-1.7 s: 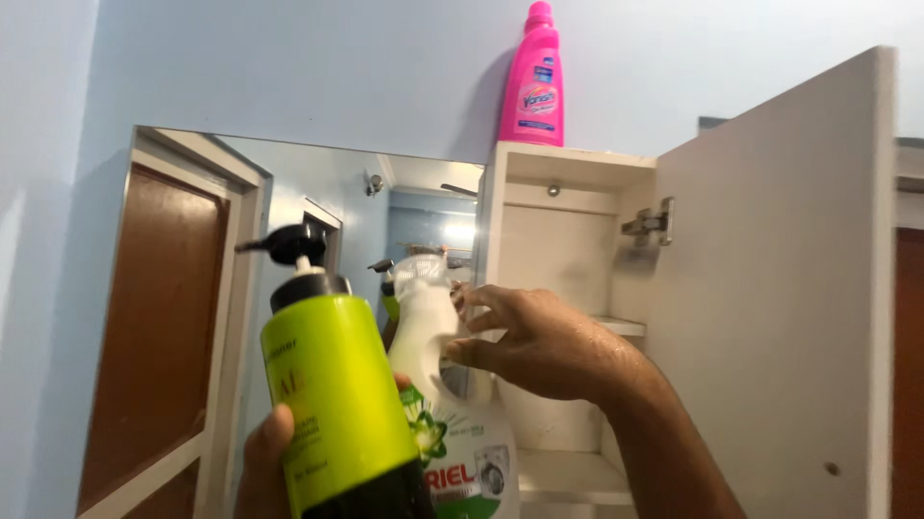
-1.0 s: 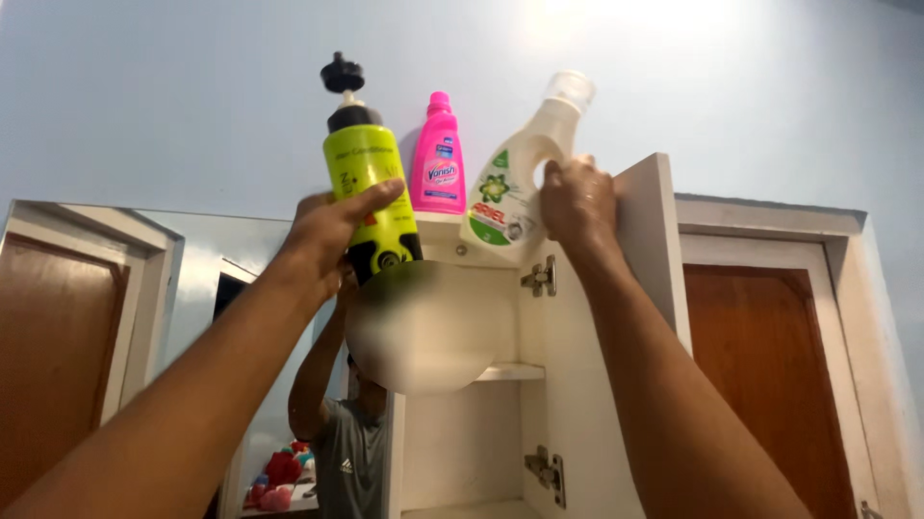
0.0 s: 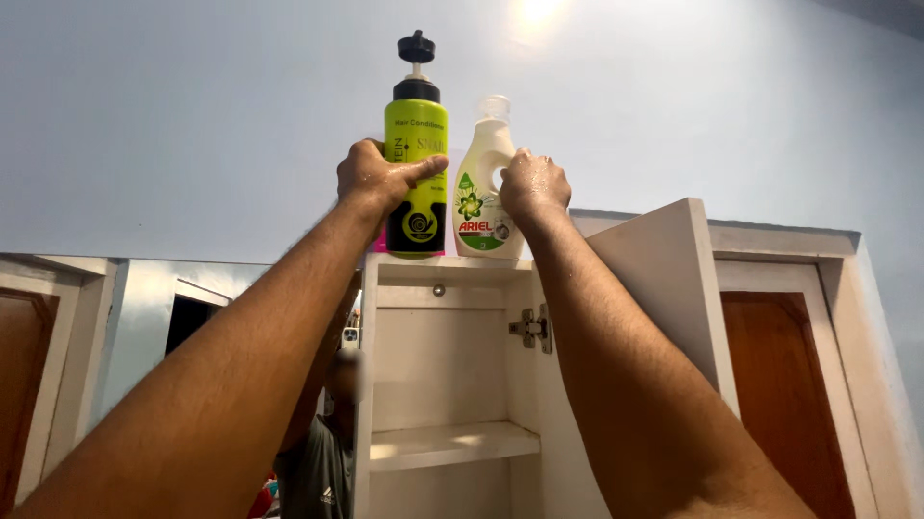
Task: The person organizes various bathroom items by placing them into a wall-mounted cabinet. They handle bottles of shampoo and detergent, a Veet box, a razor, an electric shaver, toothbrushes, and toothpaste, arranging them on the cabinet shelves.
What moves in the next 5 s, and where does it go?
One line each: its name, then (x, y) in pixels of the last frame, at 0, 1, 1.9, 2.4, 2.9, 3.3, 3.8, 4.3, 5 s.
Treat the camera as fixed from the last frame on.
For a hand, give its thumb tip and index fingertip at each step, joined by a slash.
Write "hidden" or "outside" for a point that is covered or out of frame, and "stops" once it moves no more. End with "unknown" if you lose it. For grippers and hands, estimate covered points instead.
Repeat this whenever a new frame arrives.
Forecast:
green pump bottle of conditioner: (416, 167) (412, 167) (437, 147) (453, 154) (444, 170) (440, 177) (447, 180) (443, 235) hidden
left hand: (443, 163)/(405, 168) (439, 163)/(408, 171) (467, 138)/(431, 151) (417, 145)/(416, 151) (389, 229)/(395, 200) (383, 235)/(390, 214) (409, 242)/(397, 227) (417, 352)/(410, 339) outside
right hand: (507, 175)/(519, 174) (447, 226)/(505, 222) (482, 145)/(496, 148) (444, 213)/(459, 204) (432, 227)/(464, 218) (427, 231)/(471, 215) (432, 236)/(474, 224) (426, 352)/(458, 321) outside

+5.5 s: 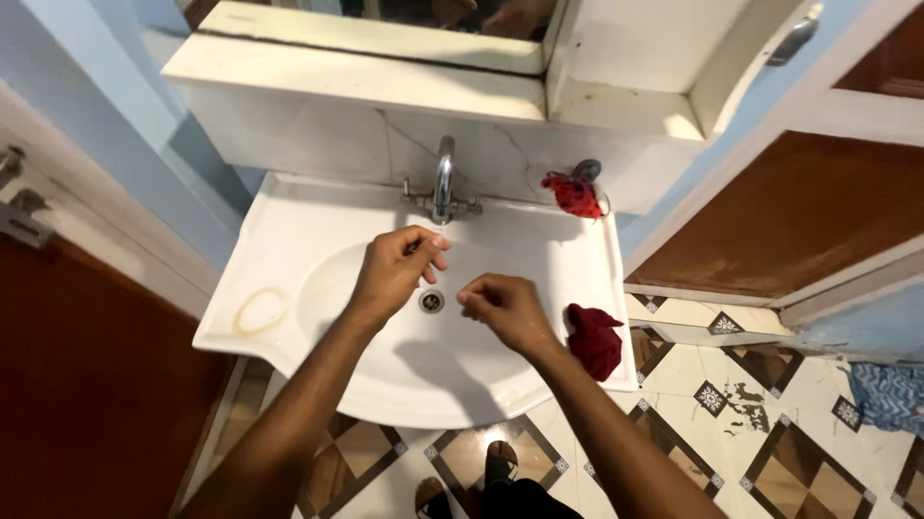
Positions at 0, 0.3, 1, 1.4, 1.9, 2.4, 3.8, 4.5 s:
small black round cap: hidden hidden (388, 267) (515, 288) outside hidden hidden hidden
left hand: (440, 242)/(447, 251) (390, 284)/(399, 288) (352, 306)/(357, 316) (500, 289)/(500, 278) outside outside unknown
right hand: (462, 300)/(463, 302) (423, 325)/(413, 309) (397, 291)/(401, 287) (507, 324)/(514, 315) outside outside unknown

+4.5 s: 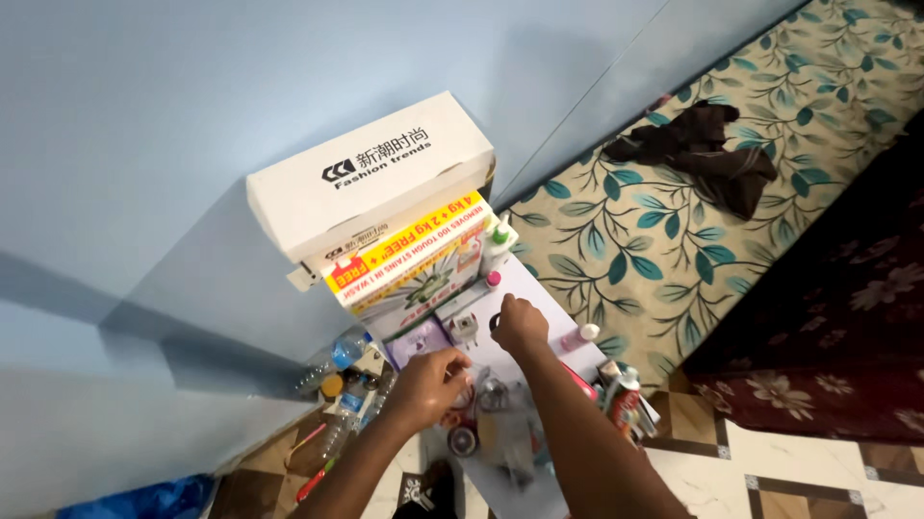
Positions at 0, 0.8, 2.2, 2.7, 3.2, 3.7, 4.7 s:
small black round cap: (497, 323) (523, 349) (523, 349) (523, 349) (523, 349) (523, 349) hidden
pink and white Veet box: (577, 383) hidden (534, 361) (502, 393) (464, 387) outside hidden
small pink spray bottle: (576, 339) hidden (559, 370) (559, 372) (572, 387) outside hidden
left hand: (468, 376)/(464, 364) (482, 406)/(478, 394) (507, 355)/(504, 319) (479, 390)/(465, 337) (447, 364)/(433, 321) outside unknown
right hand: (500, 329)/(510, 312) (531, 361)/(548, 342) (573, 374)/(562, 351) (569, 369)/(574, 351) (574, 319)/(559, 315) outside unknown

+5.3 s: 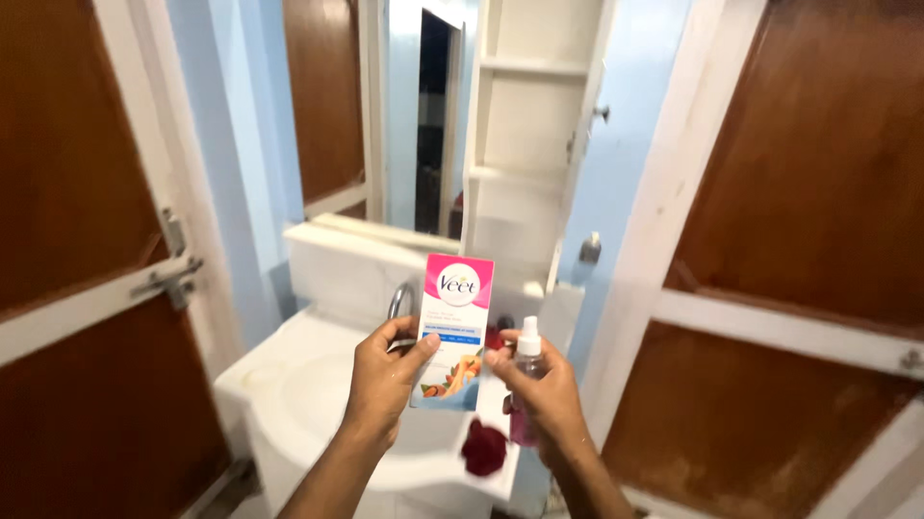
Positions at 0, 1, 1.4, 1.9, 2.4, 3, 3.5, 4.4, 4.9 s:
pink and white Veet box: (452, 332) (565, 16) outside (564, 0) (566, 1) (558, 11) (563, 10) hidden hidden
small pink spray bottle: (527, 382) (573, 38) (577, 16) (586, 41) (606, 13) (591, 30) (589, 30) hidden hidden
left hand: (436, 338)/(432, 325) (525, 32)/(528, 20) (554, 19)/(539, 1) (560, 35)/(552, 16) (556, 48)/(553, 14) (554, 53)/(554, 53) (542, 59)/(546, 50) (682, 291)/(686, 308) unknown
right hand: (494, 358)/(503, 337) (549, 33)/(564, 32) (559, 13)/(571, 13) (571, 25)/(582, 27) outside/(593, 6) (583, 16)/(593, 8) (584, 34)/(613, 14) (689, 349)/(688, 355) unknown

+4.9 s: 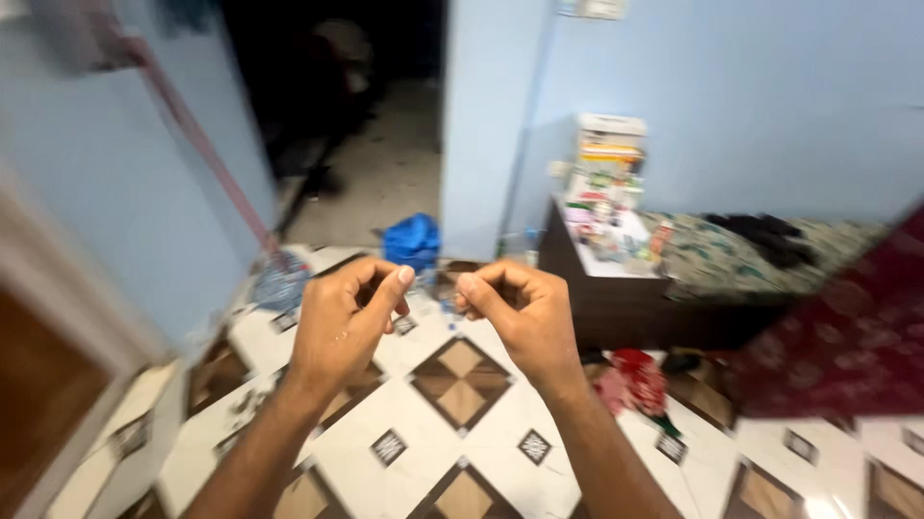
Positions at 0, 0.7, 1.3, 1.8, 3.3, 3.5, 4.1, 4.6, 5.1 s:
holder with toothbrushes and toothpaste: (650, 248) (650, 248) (650, 248) (650, 248) (650, 248) (650, 248) (635, 263) (643, 223) (641, 216)
left hand: (406, 272)/(408, 285) (578, 181)/(573, 192) (626, 160)/(621, 169) (622, 172)/(619, 178) (647, 196)/(643, 203) (639, 190)/(634, 197) (610, 188)/(607, 194) (590, 201)/(589, 206) (581, 213)/(581, 217)
right hand: (466, 280)/(462, 291) (614, 204)/(611, 214) (656, 175)/(652, 184) (652, 179)/(650, 189) (671, 232)/(669, 240) (640, 280)/(645, 285) (636, 290)/(632, 293) (648, 236)/(643, 239) (622, 228)/(618, 230)

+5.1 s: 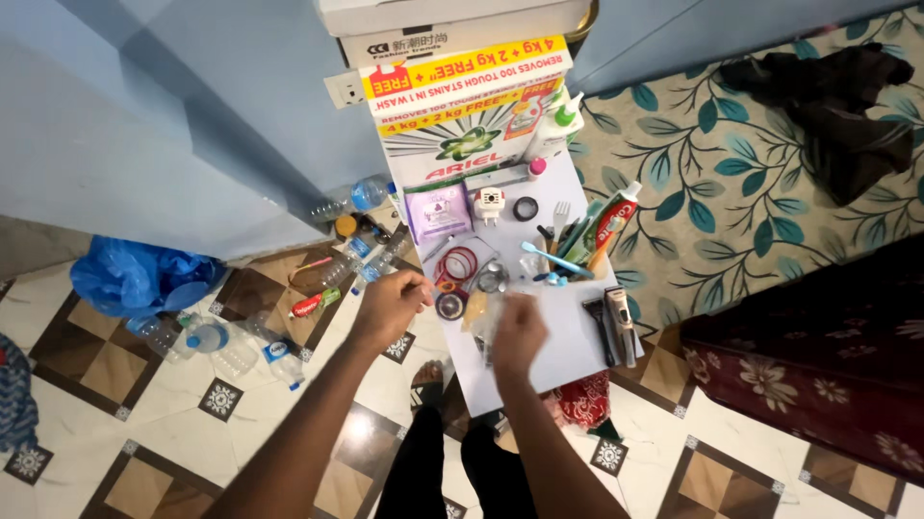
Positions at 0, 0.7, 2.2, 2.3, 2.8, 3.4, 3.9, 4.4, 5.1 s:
small round purple jar: (449, 306) (449, 306) (442, 316) (439, 308) (423, 305) (389, 363) hidden hidden hidden
pink razor: hidden hidden (490, 288) (496, 289) (485, 315) (469, 330) outside hidden hidden
left hand: (426, 289)/(430, 291) (420, 308)/(422, 308) (446, 323)/(435, 314) (441, 316)/(432, 305) (420, 309)/(425, 294) (368, 313)/(399, 313) outside unknown
right hand: (519, 304)/(512, 301) (468, 297)/(466, 295) (488, 296)/(482, 289) (495, 297)/(485, 292) (482, 326)/(482, 323) (432, 364)/(440, 318) outside unknown

